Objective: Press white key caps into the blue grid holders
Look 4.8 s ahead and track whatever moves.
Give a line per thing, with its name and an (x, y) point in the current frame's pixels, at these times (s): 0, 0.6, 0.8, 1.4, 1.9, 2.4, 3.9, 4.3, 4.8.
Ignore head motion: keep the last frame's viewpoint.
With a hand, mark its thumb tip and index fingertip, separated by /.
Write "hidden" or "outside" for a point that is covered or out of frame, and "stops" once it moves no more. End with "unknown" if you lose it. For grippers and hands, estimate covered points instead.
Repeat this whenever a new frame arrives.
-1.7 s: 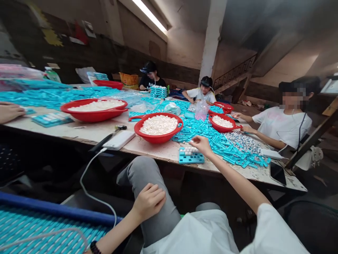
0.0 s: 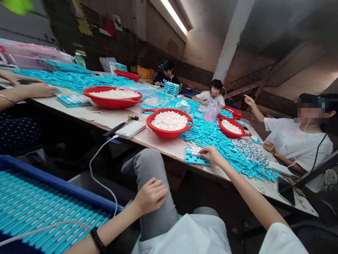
left hand: (167, 188)/(163, 197) (169, 188)/(163, 197) (169, 188)/(163, 197) (168, 188)/(163, 197) (167, 188)/(162, 198) (199, 163)/(199, 154) (201, 163)/(201, 152) stops
right hand: (200, 155)/(198, 154) (200, 155)/(198, 157) (202, 155)/(199, 159) (199, 154)/(198, 155) (200, 156)/(197, 158) (200, 154)/(195, 155) (205, 162)/(199, 151) stops

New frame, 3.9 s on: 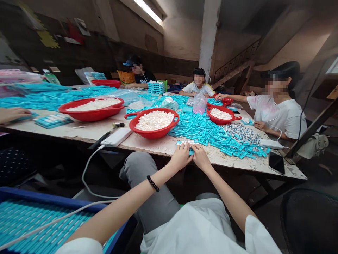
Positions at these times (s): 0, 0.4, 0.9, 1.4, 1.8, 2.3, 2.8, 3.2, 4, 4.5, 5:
printed white key cap: hidden hidden hidden hidden hidden hidden hidden hidden hidden (225, 136) (198, 143)
left hand: (192, 154)/(191, 144) (193, 154)/(190, 143) (192, 153)/(191, 144) (193, 153)/(191, 145) (193, 154)/(191, 144) (193, 154)/(192, 144) (194, 154)/(193, 144) (198, 193)/(200, 197) (201, 197)/(200, 199) (198, 195)/(198, 197) (199, 195)/(199, 197)
right hand: (196, 153)/(188, 144) (196, 152)/(188, 144) (196, 151)/(188, 144) (195, 152)/(189, 146) (197, 153)/(188, 145) (201, 149)/(194, 143) (201, 148)/(196, 143) (200, 152)/(194, 150) (237, 140)/(236, 141) (225, 134)/(225, 135) (197, 143)/(199, 143)

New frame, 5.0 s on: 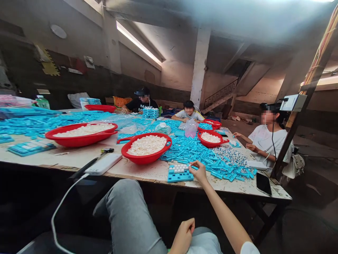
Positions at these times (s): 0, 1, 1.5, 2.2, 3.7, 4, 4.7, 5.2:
left hand: (191, 231)/(191, 233) (189, 232)/(190, 232) (189, 232)/(190, 231) (189, 233)/(190, 232) (137, 153)/(133, 151) (137, 149)/(136, 150) unknown
right hand: (189, 167)/(191, 167) (193, 167)/(191, 165) (188, 171)/(187, 170) (187, 170)/(187, 171) stops

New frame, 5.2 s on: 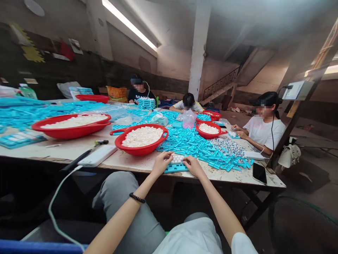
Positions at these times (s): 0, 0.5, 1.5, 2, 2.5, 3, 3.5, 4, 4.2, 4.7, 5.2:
white key cap: (172, 155) (180, 155) hidden hidden hidden hidden hidden hidden hidden hidden hidden
left hand: (173, 155)/(174, 153) (181, 156)/(182, 153) (181, 166)/(185, 162) (181, 166)/(185, 158) (181, 166)/(185, 160) (181, 166)/(185, 159) (181, 166)/(184, 162) (181, 166)/(184, 162) (181, 166)/(184, 163) (184, 160)/(185, 161) (183, 161)/(184, 163)
right hand: (182, 161)/(181, 162) (186, 158)/(184, 157) (185, 158)/(186, 158) (183, 161)/(183, 160) (183, 162)/(183, 162) (184, 161)/(183, 161) (186, 158)/(186, 157) (185, 159)/(186, 159) (185, 159)/(186, 159) (187, 155)/(188, 155) (188, 155)/(188, 155)

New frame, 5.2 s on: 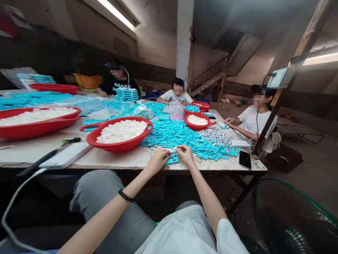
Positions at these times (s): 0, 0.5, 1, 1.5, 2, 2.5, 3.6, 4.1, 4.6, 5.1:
left hand: (170, 155)/(171, 156) (170, 155)/(171, 156) (170, 156)/(169, 154) (169, 159)/(171, 153) (171, 160)/(172, 154) (172, 165)/(172, 153) (173, 166)/(172, 154) (173, 166)/(173, 154) (164, 154)/(168, 149) (160, 152)/(165, 149)
right hand: (175, 148)/(175, 148) (174, 149)/(175, 149) (171, 152)/(172, 152) (169, 154)/(169, 154) (170, 155)/(169, 154) (176, 159)/(168, 153) (175, 158)/(169, 155) (175, 158)/(169, 154) (212, 142)/(210, 141) (212, 140)/(211, 140)

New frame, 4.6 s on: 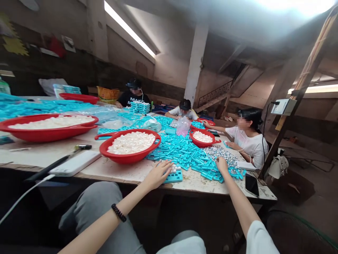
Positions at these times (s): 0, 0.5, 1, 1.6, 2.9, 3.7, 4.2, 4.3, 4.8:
printed white key cap: hidden hidden (180, 169) (180, 172) (180, 171) (189, 166) (187, 169) (186, 168) hidden
right hand: (219, 161)/(216, 160) (218, 159)/(217, 159) (180, 172)/(179, 171) (180, 173)/(179, 173) (180, 173)/(178, 171) (188, 165)/(187, 173) (189, 167)/(187, 166) (187, 168)/(187, 165) (216, 166)/(213, 161)

